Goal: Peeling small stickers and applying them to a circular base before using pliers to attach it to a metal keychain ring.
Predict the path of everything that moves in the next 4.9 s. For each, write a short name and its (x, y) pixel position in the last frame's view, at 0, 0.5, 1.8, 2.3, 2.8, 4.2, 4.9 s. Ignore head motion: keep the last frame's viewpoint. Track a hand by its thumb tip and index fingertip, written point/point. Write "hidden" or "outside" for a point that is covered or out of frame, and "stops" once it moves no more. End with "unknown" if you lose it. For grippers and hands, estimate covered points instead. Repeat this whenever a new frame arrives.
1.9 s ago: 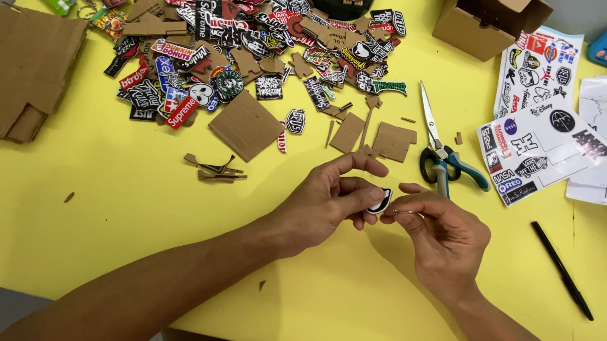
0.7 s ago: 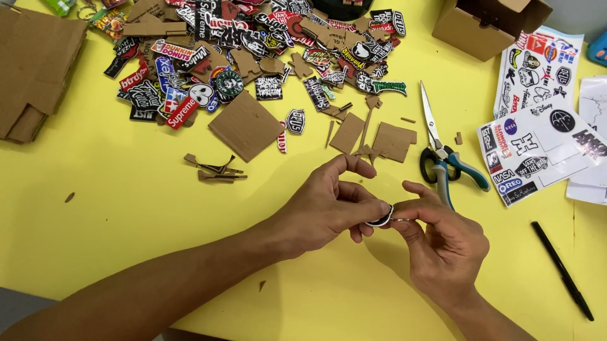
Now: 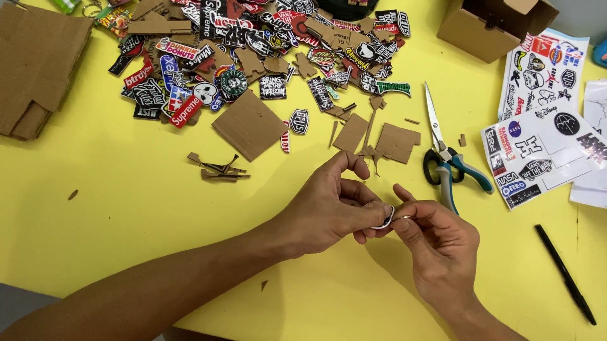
round black-and-white sticker charm: (384, 219) (390, 216) hidden (380, 189) stops
metal keychain ring: (403, 218) (409, 215) (406, 203) (398, 202) (385, 194) (389, 193) (392, 194)
teal and grey pliers: (452, 168) (452, 168) (452, 168) (452, 168) (452, 168) (425, 209) (421, 213)
left hand: (386, 210)/(365, 182) (392, 209)/(376, 181) (403, 206)/(402, 199) (387, 195)/(385, 199) (377, 182)/(379, 185) (386, 180)/(381, 184) (386, 183)/(384, 187)
right hand: (397, 219)/(394, 221) (404, 218)/(399, 216) (408, 207)/(409, 199) (420, 200)/(419, 180) (427, 179)/(465, 149) (424, 214)/(436, 186) (418, 223)/(432, 198)

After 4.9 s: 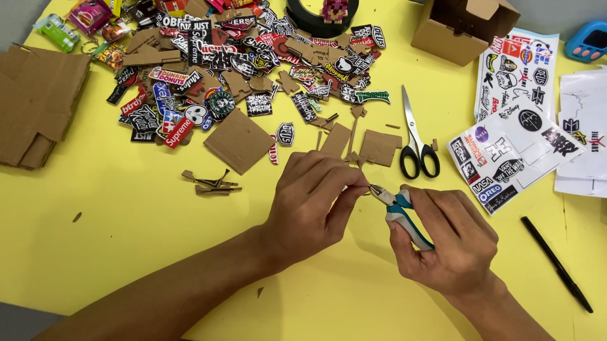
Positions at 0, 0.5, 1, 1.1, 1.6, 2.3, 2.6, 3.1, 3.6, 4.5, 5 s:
metal keychain ring: (366, 191) (367, 194) (369, 196) (370, 197) (365, 201) (367, 202) (368, 200) (369, 204) (371, 211) (373, 209) (370, 201)
teal and grey pliers: (399, 208) (398, 215) (400, 219) (399, 218) (395, 220) (397, 218) (398, 216) (398, 220) (400, 226) (403, 224) (413, 213)
left hand: (359, 181)/(358, 185) (357, 187)/(359, 193) (358, 189)/(358, 197) (361, 191)/(359, 197) (354, 190)/(352, 195) (357, 189)/(358, 194) (357, 187)/(356, 194) (357, 192)/(358, 197) (359, 202)/(361, 205) (366, 201)/(367, 208) (362, 192)/(363, 194)
right hand: (396, 218)/(408, 193) (395, 223)/(402, 204) (397, 228)/(402, 208) (398, 225)/(411, 204) (394, 228)/(408, 199) (395, 226)/(410, 200) (397, 225)/(410, 199) (396, 230)/(412, 206) (401, 237)/(413, 207) (405, 235)/(418, 202) (411, 225)/(424, 186)

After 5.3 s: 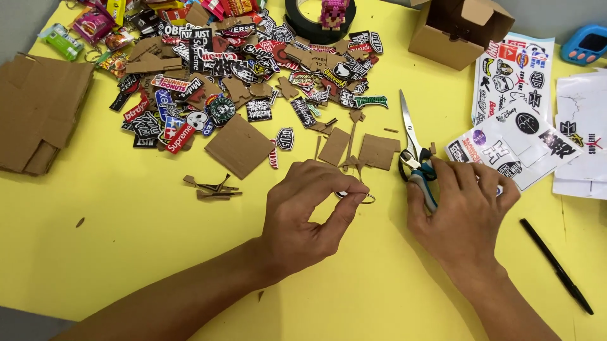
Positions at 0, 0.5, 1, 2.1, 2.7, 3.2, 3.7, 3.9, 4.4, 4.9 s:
round black-and-white sticker charm: (341, 194) (341, 194) hidden (348, 187) (369, 197) (374, 199) (375, 200) stops
metal keychain ring: (367, 199) (380, 204) (379, 208) (388, 196) (380, 199) (380, 199) (380, 201) (380, 202) (383, 205) (385, 205)
left hand: (357, 190)/(360, 195) (370, 202)/(375, 199) (370, 204)/(373, 208) (348, 196)/(343, 174) (362, 194)/(368, 192) (366, 195)/(373, 196) (368, 194)/(374, 198) stops
right hand: (417, 181)/(435, 163) (375, 219)/(390, 194) (377, 206)/(390, 208) (389, 197)/(392, 195) (383, 203)/(384, 200) stops

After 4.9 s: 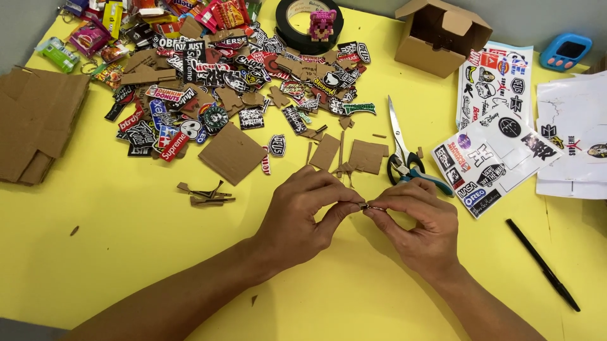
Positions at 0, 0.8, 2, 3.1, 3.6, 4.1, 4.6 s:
round black-and-white sticker charm: (360, 205) (358, 204) (361, 211) (379, 239) (376, 239) (368, 225) (367, 223)
metal keychain ring: (372, 207) (377, 205) (377, 211) (389, 243) (386, 244) (387, 230) (388, 228)
left hand: (355, 201)/(361, 203) (354, 202)/(358, 203) (358, 205)/(364, 208) (360, 228)/(374, 231) (358, 226)/(367, 231) (368, 222)/(365, 223) (367, 221)/(363, 223)
right hand: (371, 207)/(372, 206) (374, 208)/(372, 202) (372, 211)/(372, 210) (393, 241)/(392, 240) (388, 233)/(387, 239) (380, 232)/(385, 227) (380, 233)/(379, 226)

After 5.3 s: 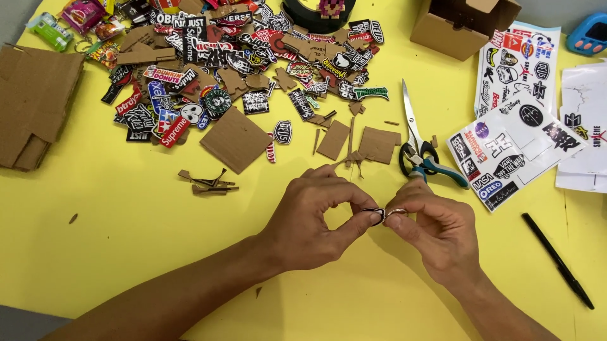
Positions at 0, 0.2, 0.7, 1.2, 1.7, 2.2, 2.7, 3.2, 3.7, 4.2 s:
left hand: (378, 214)/(370, 214) (377, 213)/(370, 215) (375, 213)/(368, 216) (371, 214)/(365, 213) (370, 211)/(365, 215) (369, 208)/(366, 211) (369, 210)/(362, 214) (371, 209)/(366, 214) (372, 208)/(366, 215) (373, 210)/(383, 188)
right hand: (388, 220)/(388, 219) (390, 216)/(385, 220) (387, 215)/(382, 219) (378, 221)/(382, 221) (383, 211)/(381, 220) (381, 217)/(377, 216) (379, 216)/(382, 219) (377, 218)/(381, 216) (382, 218)/(384, 213) (391, 212)/(384, 207)

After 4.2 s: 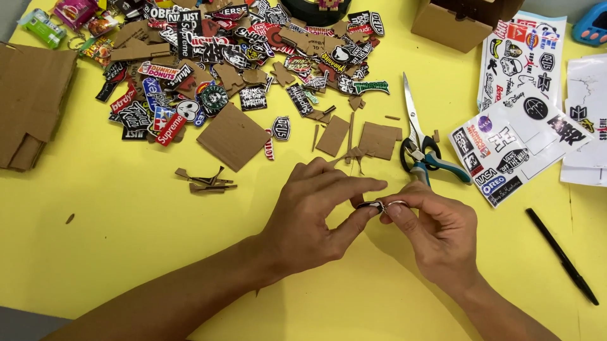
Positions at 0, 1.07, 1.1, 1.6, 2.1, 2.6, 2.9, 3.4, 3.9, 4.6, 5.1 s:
round black-and-white sticker charm: (371, 207) (372, 219) (373, 219) (371, 214) (356, 182) (360, 186) (359, 187) (364, 203) (366, 211) (363, 220) (363, 221)
metal keychain ring: (396, 207) (387, 219) (388, 219) (383, 209) (365, 177) (367, 184) (376, 192) (380, 201) (376, 214) (373, 228) (371, 229)
teal and grey pliers: (426, 165) (426, 165) (426, 165) (426, 165) (427, 167) (405, 202) (400, 208) (407, 211) (418, 209) (411, 225) (412, 227)
left hand: (372, 208)/(382, 186) (374, 216)/(374, 220) (375, 216)/(374, 221) (373, 206)/(373, 215) (354, 176)/(358, 181) (361, 182)/(360, 183) (362, 184)/(364, 185) (365, 197)/(374, 194) (369, 205)/(375, 206) (367, 214)/(369, 216) (367, 215)/(372, 220)
right hand: (390, 210)/(384, 204) (388, 212)/(392, 206) (388, 212)/(392, 206) (405, 195)/(399, 187) (419, 176)/(449, 152) (404, 214)/(414, 185) (398, 220)/(406, 189) (401, 220)/(414, 180) (414, 225)/(418, 190) (408, 229)/(415, 195) (409, 233)/(412, 198)

